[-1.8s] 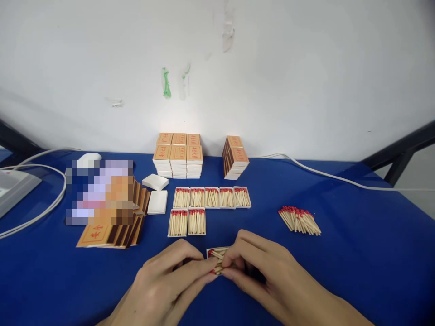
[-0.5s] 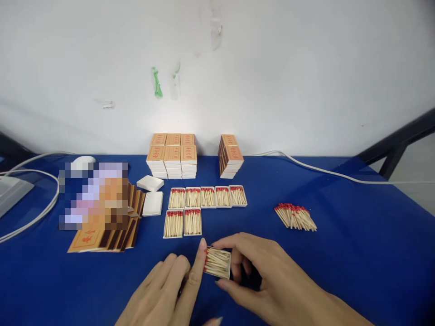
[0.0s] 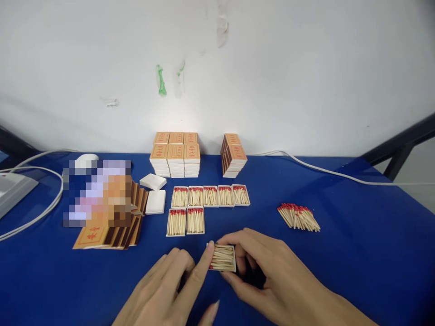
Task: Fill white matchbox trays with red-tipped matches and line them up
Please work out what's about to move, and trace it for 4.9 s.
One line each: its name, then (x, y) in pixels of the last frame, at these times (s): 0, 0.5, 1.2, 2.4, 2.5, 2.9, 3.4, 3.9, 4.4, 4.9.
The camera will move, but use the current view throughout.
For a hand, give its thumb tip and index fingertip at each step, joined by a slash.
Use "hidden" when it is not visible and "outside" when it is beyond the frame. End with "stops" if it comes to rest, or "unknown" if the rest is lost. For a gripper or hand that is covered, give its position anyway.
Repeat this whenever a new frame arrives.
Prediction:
white matchbox tray filled with matches: (222, 258) (225, 249) (230, 259) (225, 262) (226, 267) (223, 271) stops
left hand: (205, 292)/(214, 247) (201, 281)/(207, 238) (199, 288)/(209, 248) (199, 283)/(208, 244) (199, 284)/(206, 243) (214, 292)/(209, 250) (211, 289)/(209, 255) (211, 292)/(210, 260) (210, 289)/(212, 261) (211, 285)/(211, 257)
right hand: (230, 268)/(216, 254) (224, 266)/(230, 231) (232, 277)/(223, 248) (230, 295)/(218, 246) (225, 293)/(221, 252) (236, 284)/(221, 262) (294, 219)/(306, 221) (304, 220)/(306, 223) (298, 226)/(302, 224) (234, 264)/(227, 273)

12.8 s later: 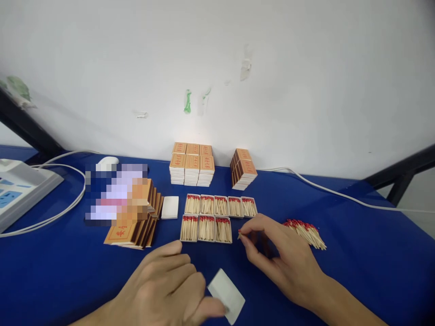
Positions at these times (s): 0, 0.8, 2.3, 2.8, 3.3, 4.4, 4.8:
empty white matchbox tray: (226, 296) (224, 281) (223, 275) (225, 274) stops
pile of red-tipped matches: (306, 234) (306, 234) (306, 234) (305, 230) hidden (283, 231) (283, 231)
single red-tipped match: (240, 236) (236, 249) (253, 243) stops
left hand: (211, 291)/(184, 312) (218, 292)/(223, 262) (207, 281)/(218, 261) (211, 279)/(223, 264) (224, 278)/(222, 255) (210, 282)/(224, 269) (212, 277)/(226, 264)
right hand: (247, 236)/(243, 239) (241, 252)/(233, 249) (258, 239)/(264, 249) (288, 225)/(296, 239) unknown

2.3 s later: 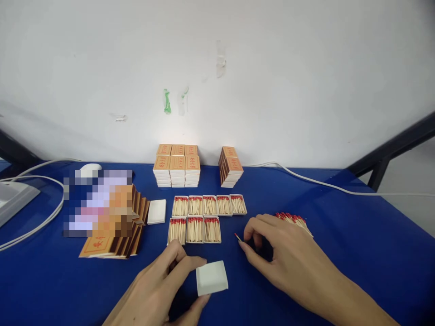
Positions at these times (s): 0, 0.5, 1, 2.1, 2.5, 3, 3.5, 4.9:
pile of red-tipped matches: (294, 223) (290, 223) hidden (267, 226) stops
left hand: (196, 285)/(207, 264) (199, 284)/(211, 266) (212, 281)/(210, 257) (198, 286)/(211, 271) (200, 281)/(213, 267) (199, 286)/(212, 271) (201, 281)/(213, 265) (204, 282)/(213, 267)
right hand: (247, 237)/(253, 246) (276, 219)/(285, 233) unknown

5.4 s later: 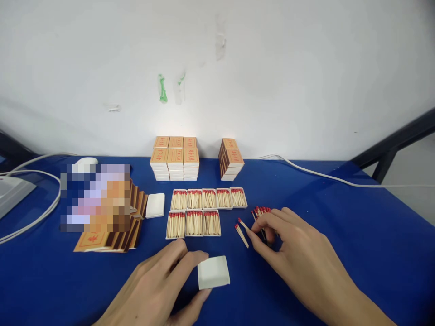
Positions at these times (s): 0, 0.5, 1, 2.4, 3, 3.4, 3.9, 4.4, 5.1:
right hand: (249, 225)/(261, 239) (252, 227)/(262, 244) (255, 233)/(265, 248) (261, 218)/(268, 234) (255, 221)/(262, 232) (249, 222)/(257, 236) (268, 215)/(274, 230) (264, 213)/(271, 226) (252, 221)/(262, 232)

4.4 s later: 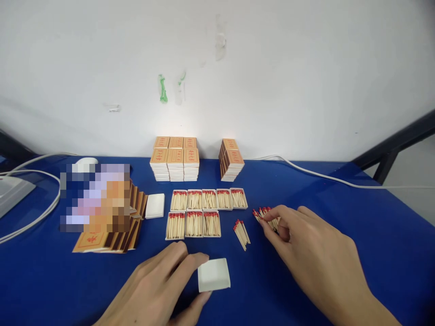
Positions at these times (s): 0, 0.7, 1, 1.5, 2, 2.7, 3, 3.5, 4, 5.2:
right hand: (265, 214)/(272, 228) (252, 222)/(262, 233) (250, 226)/(259, 237) (251, 220)/(258, 230) (262, 213)/(268, 221) (256, 215)/(268, 223) (257, 216)/(267, 225) (260, 216)/(268, 227) (261, 217)/(271, 227) (256, 220)/(263, 230)

